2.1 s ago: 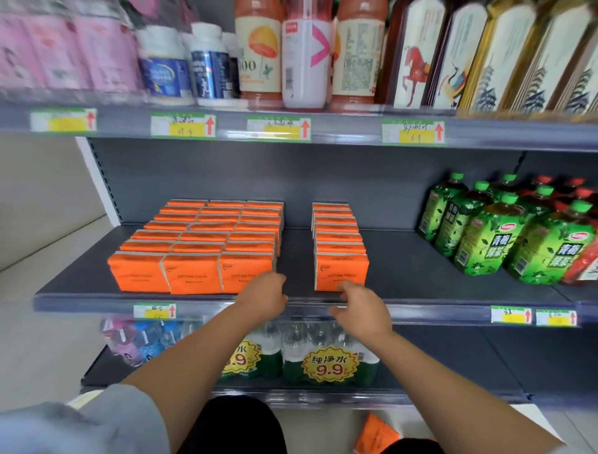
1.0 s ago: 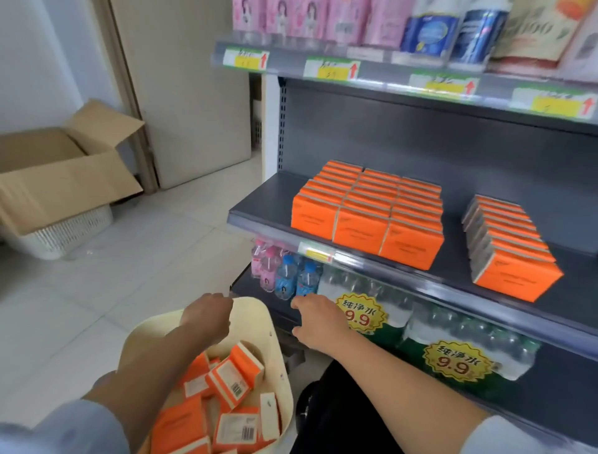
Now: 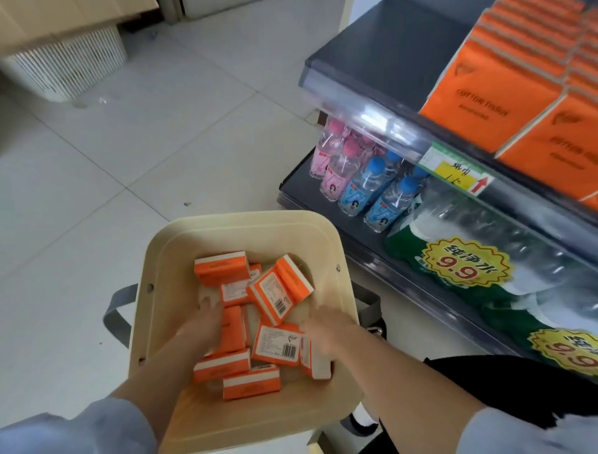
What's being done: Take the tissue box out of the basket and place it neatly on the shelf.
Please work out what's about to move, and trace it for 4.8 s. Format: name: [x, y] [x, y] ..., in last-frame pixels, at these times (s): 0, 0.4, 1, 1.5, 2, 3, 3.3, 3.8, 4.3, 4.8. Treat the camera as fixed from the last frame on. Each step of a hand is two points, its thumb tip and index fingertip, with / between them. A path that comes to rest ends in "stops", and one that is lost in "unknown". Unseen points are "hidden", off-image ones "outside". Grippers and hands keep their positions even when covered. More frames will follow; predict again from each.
orange tissue pack: [317, 359] [310, 360] [282, 317] [331, 292] [497, 252] outside hidden outside outside outside
orange tissue pack: [230, 330] [231, 333] [236, 326] [275, 268] [450, 268] outside outside outside outside outside
left hand: [215, 326]/[221, 297] [219, 330]/[217, 315] [249, 310]/[246, 295] [282, 278]/[269, 245] [516, 269]/[418, 200] outside outside outside outside outside
right hand: [312, 333]/[310, 325] [312, 350]/[308, 339] [293, 277]/[292, 288] [341, 276]/[339, 246] [546, 195]/[503, 213] outside unknown

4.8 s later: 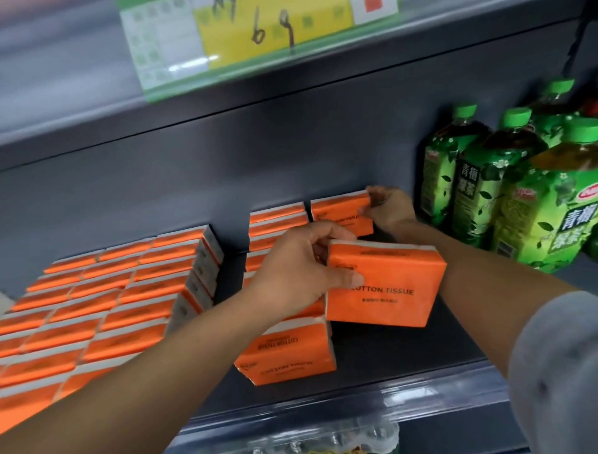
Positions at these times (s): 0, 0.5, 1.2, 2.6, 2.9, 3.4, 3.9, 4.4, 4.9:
orange tissue pack: [342, 213] [337, 210] [342, 195] stops
orange tissue pack: [384, 284] [376, 273] [365, 228] [347, 226] stops
left hand: [364, 282]/[360, 241] [357, 271]/[351, 235] [346, 227]/[345, 201] [323, 219]/[324, 199] [324, 221]/[321, 200] [277, 265]/[270, 242] outside/[34, 399] outside outside
right hand: [362, 212]/[367, 190] [356, 206]/[359, 184] [399, 240]/[396, 234] [399, 255]/[398, 243] [405, 262]/[404, 248] [398, 299]/[399, 276] outside/[241, 412] outside outside

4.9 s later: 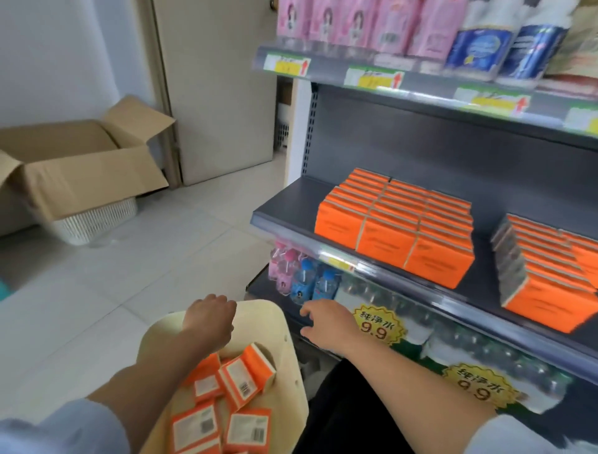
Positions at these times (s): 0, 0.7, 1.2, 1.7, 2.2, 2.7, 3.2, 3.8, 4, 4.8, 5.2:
orange tissue pack: [201, 448] [201, 448] [205, 451] [211, 441] [209, 413] [221, 355] [219, 311] [227, 275] [234, 262] [396, 247] [501, 249]
orange tissue pack: hidden outside outside outside [220, 433] [242, 387] [240, 350] [248, 306] [254, 297] [467, 289] [589, 317]
left hand: [234, 319]/[231, 306] [188, 424]/[195, 416] outside [199, 431]/[201, 423] [201, 409]/[200, 406] [209, 355]/[214, 363] [212, 322]/[218, 328] [231, 297]/[232, 291] [234, 275]/[234, 277] [373, 246]/[363, 228] [470, 244]/[463, 224]
right hand: [300, 326]/[300, 310] [258, 389]/[253, 384] [238, 441]/[235, 436] [240, 452]/outside [235, 403]/[229, 411] [270, 340]/[264, 358] [284, 314]/[266, 334] [264, 291]/[265, 293] [268, 304]/[271, 292] [485, 290]/[493, 274] outside

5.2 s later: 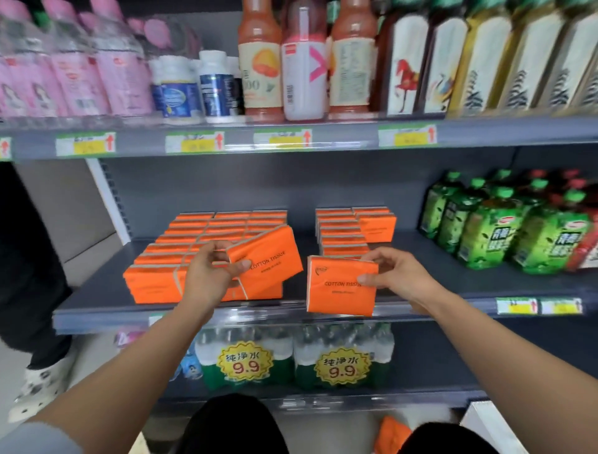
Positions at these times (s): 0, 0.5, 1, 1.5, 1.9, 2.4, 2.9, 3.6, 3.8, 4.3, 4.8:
orange tissue pack: [264, 259] [353, 221] [392, 221] [393, 229] [385, 231] [382, 231] [381, 221] stops
orange tissue pack: [342, 286] [403, 274] [425, 257] [416, 255] [410, 255] [404, 251] [393, 243] [386, 239] stops
left hand: [248, 263]/[233, 249] [334, 224]/[326, 209] [378, 219]/[375, 205] [382, 226]/[379, 213] [372, 228]/[367, 215] [370, 231]/[363, 216] [355, 227]/[354, 218] [353, 237]/[345, 225] [350, 238]/[346, 225] [337, 237]/[338, 235] [336, 235]/[333, 237]
right hand: [357, 282]/[361, 266] [416, 274]/[417, 257] [436, 260]/[439, 247] [425, 259]/[429, 246] [418, 260]/[421, 246] [413, 255]/[416, 239] [404, 245]/[404, 232] [399, 238]/[397, 223] stops

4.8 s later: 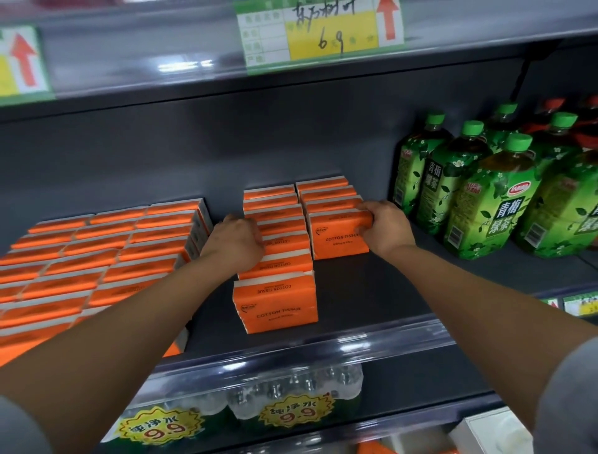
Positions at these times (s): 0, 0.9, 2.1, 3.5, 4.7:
left hand: [264, 237]/[260, 239] [89, 326]/[91, 302] outside outside outside
right hand: [361, 225]/[357, 200] [269, 306]/[264, 257] outside outside outside

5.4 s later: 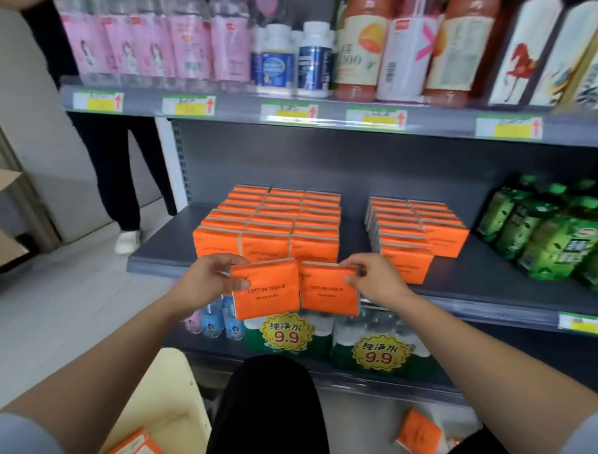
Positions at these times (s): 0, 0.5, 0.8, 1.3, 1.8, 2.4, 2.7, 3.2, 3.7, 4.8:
orange tissue pack: [266, 288] [391, 275] [451, 272] [495, 228] [462, 247] [451, 246] [452, 242] [449, 235] stops
orange tissue pack: [330, 288] [451, 288] [500, 290] [514, 291] [511, 284] [489, 273] [478, 266] [460, 255] [458, 254] [474, 258]
left hand: [246, 288]/[248, 270] [368, 269]/[375, 251] [428, 266]/[435, 247] [474, 223]/[478, 210] [451, 244]/[453, 228] [442, 238]/[438, 224] [443, 238]/[439, 222] [422, 234]/[422, 221] [411, 236]/[410, 223] [332, 255]/[327, 238]
right hand: [345, 277]/[339, 265] [464, 277]/[455, 266] [509, 282]/[499, 270] [531, 287]/[522, 275] [526, 280]/[517, 269] [505, 270]/[496, 258] [492, 267]/[485, 255] [477, 252]/[465, 243] [470, 253]/[465, 240] [386, 275]/[381, 252]

